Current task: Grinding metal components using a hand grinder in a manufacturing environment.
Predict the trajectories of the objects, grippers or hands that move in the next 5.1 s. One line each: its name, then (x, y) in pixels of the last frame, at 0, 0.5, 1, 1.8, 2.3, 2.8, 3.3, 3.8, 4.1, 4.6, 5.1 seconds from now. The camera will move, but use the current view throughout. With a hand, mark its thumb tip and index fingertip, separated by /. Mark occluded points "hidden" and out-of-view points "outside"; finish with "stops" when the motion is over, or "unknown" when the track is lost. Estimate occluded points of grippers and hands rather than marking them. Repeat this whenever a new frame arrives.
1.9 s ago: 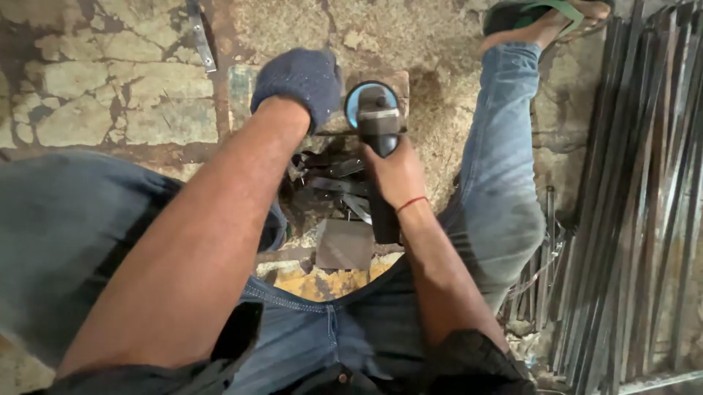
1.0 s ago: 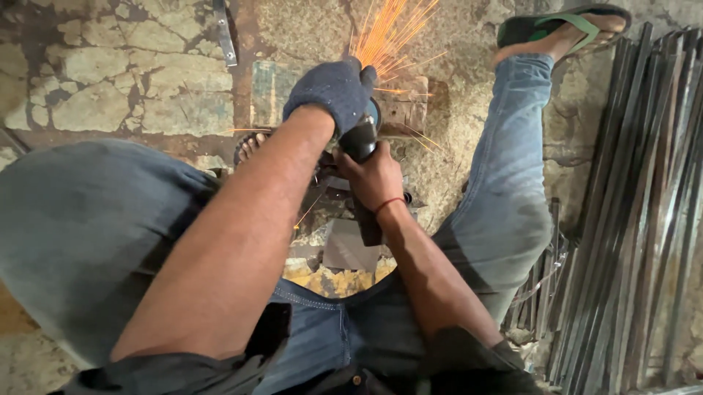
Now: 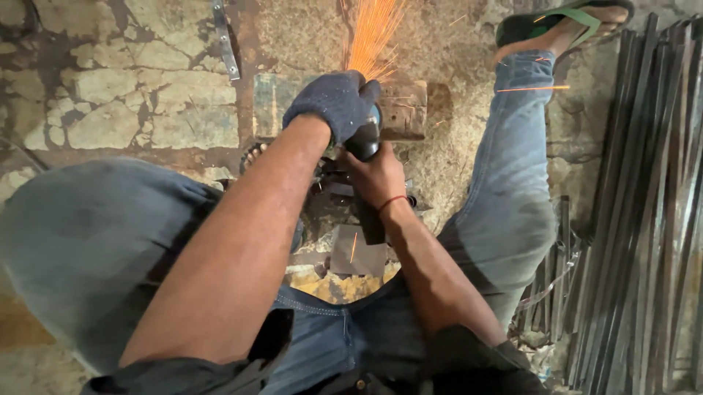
angle grinder with blue disc: (366, 156) (419, 152) (423, 147) (423, 148) (423, 149) (426, 153) (429, 150) (425, 152) (422, 149) (413, 152) (380, 151)
bent metal strip bracket: hidden (329, 101) (325, 107) (322, 94) (340, 93) (344, 100) (332, 98) (336, 90) (323, 95) (320, 96) (327, 95)
left hand: (375, 85)/(360, 89) (323, 73)/(319, 86) (326, 94)/(318, 76) (316, 82)/(321, 71) (346, 76)/(340, 78) (347, 88)/(341, 86) (345, 99)/(347, 110) (334, 59)/(353, 67) (320, 76)/(319, 91) (291, 70)/(288, 83) (313, 74)/(299, 88)
right hand: (343, 154)/(372, 149) (404, 136)/(418, 138) (409, 130)/(415, 137) (412, 131)/(420, 136) (413, 130)/(424, 139) (416, 134)/(422, 137) (417, 130)/(429, 131) (415, 133)/(423, 136) (412, 131)/(421, 138) (397, 138)/(417, 145) (362, 138)/(386, 142)

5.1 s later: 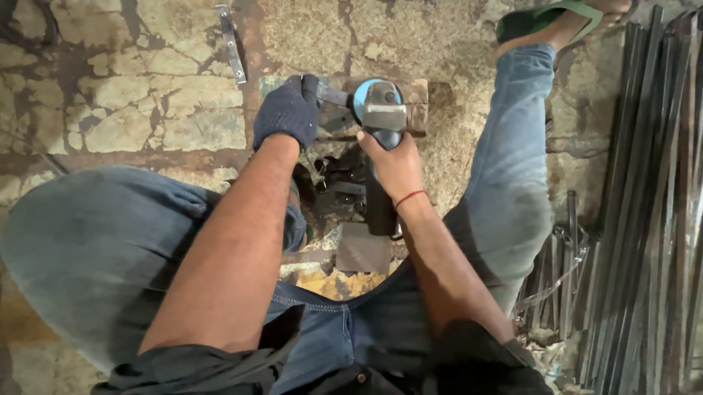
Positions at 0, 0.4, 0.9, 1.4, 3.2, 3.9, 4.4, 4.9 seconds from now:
angle grinder with blue disc: (382, 148) (379, 146) (380, 141) (376, 165) (397, 155) (437, 124) (412, 178) (478, 173)
bent metal strip bracket: (330, 95) (327, 92) (327, 105) (327, 107) (235, 67) stops
left hand: (312, 75)/(300, 90) (309, 75)/(299, 88) (304, 94)/(301, 106) (304, 87)/(300, 97) (79, 100)/(78, 106) (196, 257)/(175, 247) (194, 220)/(196, 217) (78, 94)/(68, 83)
right hand: (363, 136)/(389, 139) (361, 133)/(380, 137) (363, 140)/(382, 139) (363, 149)/(377, 154) (388, 142)/(395, 131) (426, 132)/(432, 133) (406, 168)/(413, 156) (476, 165)/(482, 148)

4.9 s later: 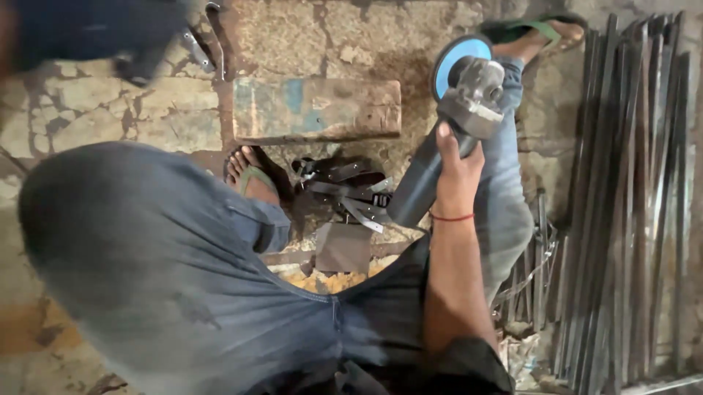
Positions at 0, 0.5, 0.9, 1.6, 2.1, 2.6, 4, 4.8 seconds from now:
angle grinder with blue disc: (447, 137) (447, 128) (440, 129) (413, 135) (407, 140) (381, 145) (351, 139) (395, 141)
bent metal strip bracket: hidden (354, 169) (354, 186) (325, 104) (329, 111) (324, 117) (325, 117) (331, 103)
left hand: (83, 47)/(71, 41) (341, 182)/(336, 176) (342, 172)/(342, 172) (311, 104)/(302, 105) (321, 113)/(305, 93) (289, 128)/(281, 110) (258, 179)/(257, 172) (316, 119)/(316, 120)
right hand: (445, 128)/(449, 116) (443, 122)/(449, 116) (430, 123)/(437, 115) (401, 124)/(413, 118) (392, 130)/(402, 123) (359, 141)/(389, 143) (327, 135)/(365, 133) (380, 125)/(396, 129)

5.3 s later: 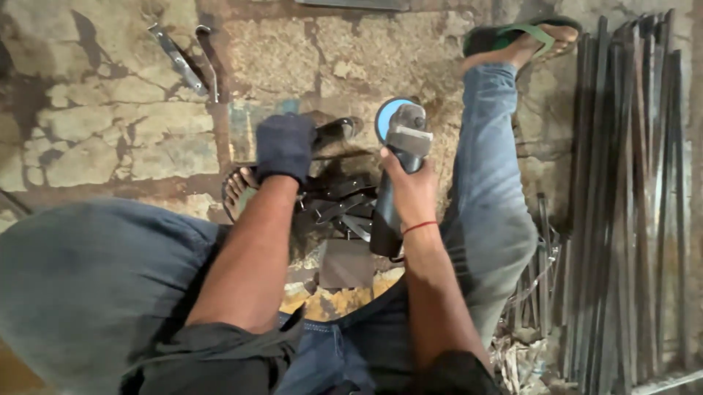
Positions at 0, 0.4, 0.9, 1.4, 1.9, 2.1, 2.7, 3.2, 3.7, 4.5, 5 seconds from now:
angle grinder with blue disc: (400, 168) (387, 177) (378, 177) (387, 174) (378, 174) (374, 173) (363, 175) (366, 171) (367, 179) (391, 175) (384, 181)
bent metal strip bracket: (330, 131) (330, 130) (331, 126) (342, 122) hidden hidden hidden hidden hidden (340, 118) (334, 127)
left hand: (306, 126)/(302, 131) (303, 132)/(300, 136) (307, 134)/(306, 136) (333, 107)/(330, 110) (350, 107)/(350, 107) (353, 111)/(351, 104) (352, 100)/(351, 96) (363, 119)/(356, 108) (356, 106)/(353, 102) (335, 99)/(318, 103) (329, 117)/(314, 116)
right hand: (386, 152)/(397, 156) (370, 162)/(392, 166) (360, 167)/(379, 166) (371, 161)/(392, 161) (359, 170)/(389, 168) (355, 175)/(384, 168) (339, 173)/(373, 170) (342, 170)/(374, 169) (345, 175)/(374, 172) (377, 160)/(394, 167) (373, 163)/(382, 171)

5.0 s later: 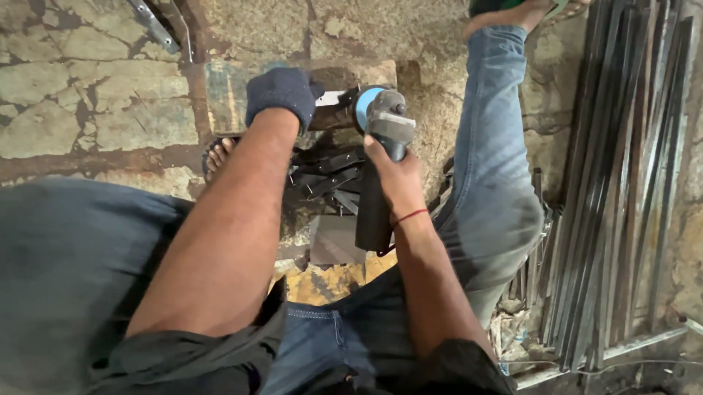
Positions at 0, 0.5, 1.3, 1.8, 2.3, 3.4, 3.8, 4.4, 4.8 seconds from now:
angle grinder with blue disc: (382, 159) (381, 159) (404, 151) (409, 150) (400, 151) (399, 158) (400, 154) (390, 158) (383, 157)
bent metal strip bracket: (328, 99) (327, 97) (344, 79) (336, 66) (349, 85) (351, 76) (351, 85) (328, 97) (330, 101)
left hand: (322, 88)/(305, 85) (321, 89)/(305, 86) (343, 107)/(332, 93) (330, 75)/(324, 75) (337, 93)/(332, 89) (340, 82)/(335, 93) (342, 85)/(335, 93) (308, 83)/(303, 79) (313, 80)/(303, 78)
right hand: (372, 140)/(380, 149) (375, 137)/(374, 148) (406, 128)/(403, 134) (409, 128)/(403, 134) (404, 127)/(393, 140) (404, 133)/(397, 138) (400, 132)/(393, 142) (378, 144)/(386, 144) (371, 140)/(382, 141)

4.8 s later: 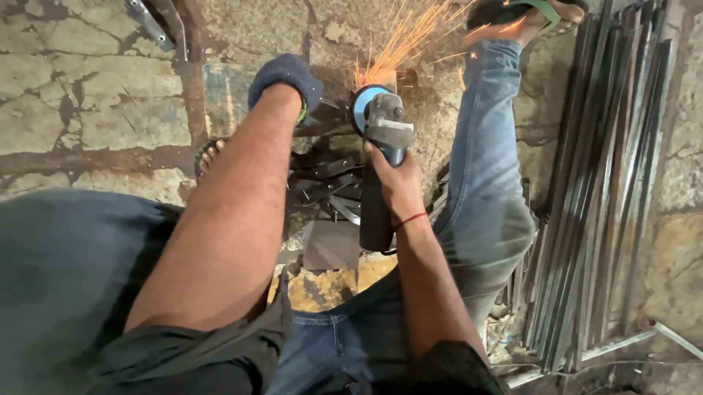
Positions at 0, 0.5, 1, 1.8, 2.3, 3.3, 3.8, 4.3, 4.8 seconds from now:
angle grinder with blue disc: (381, 162) (386, 172) (381, 161) (382, 158) (394, 166) (379, 153) (371, 152) (372, 161) (370, 158)
bent metal strip bracket: (330, 104) (329, 103) (330, 104) (326, 101) (333, 98) (329, 82) (330, 88) (331, 85) (331, 82)
left hand: (314, 83)/(303, 80) (310, 84)/(299, 79) (313, 81)/(301, 78) (316, 83)/(299, 81) (322, 78)/(302, 81) (308, 79)/(302, 96) (307, 103)/(309, 99) (308, 98)/(308, 94) (311, 96)/(308, 92)
right hand: (371, 146)/(380, 147) (377, 155)/(382, 161) (369, 146)/(375, 147) (373, 145)/(377, 157) (391, 145)/(391, 147) (367, 140)/(379, 139) (357, 142)/(371, 142) stops

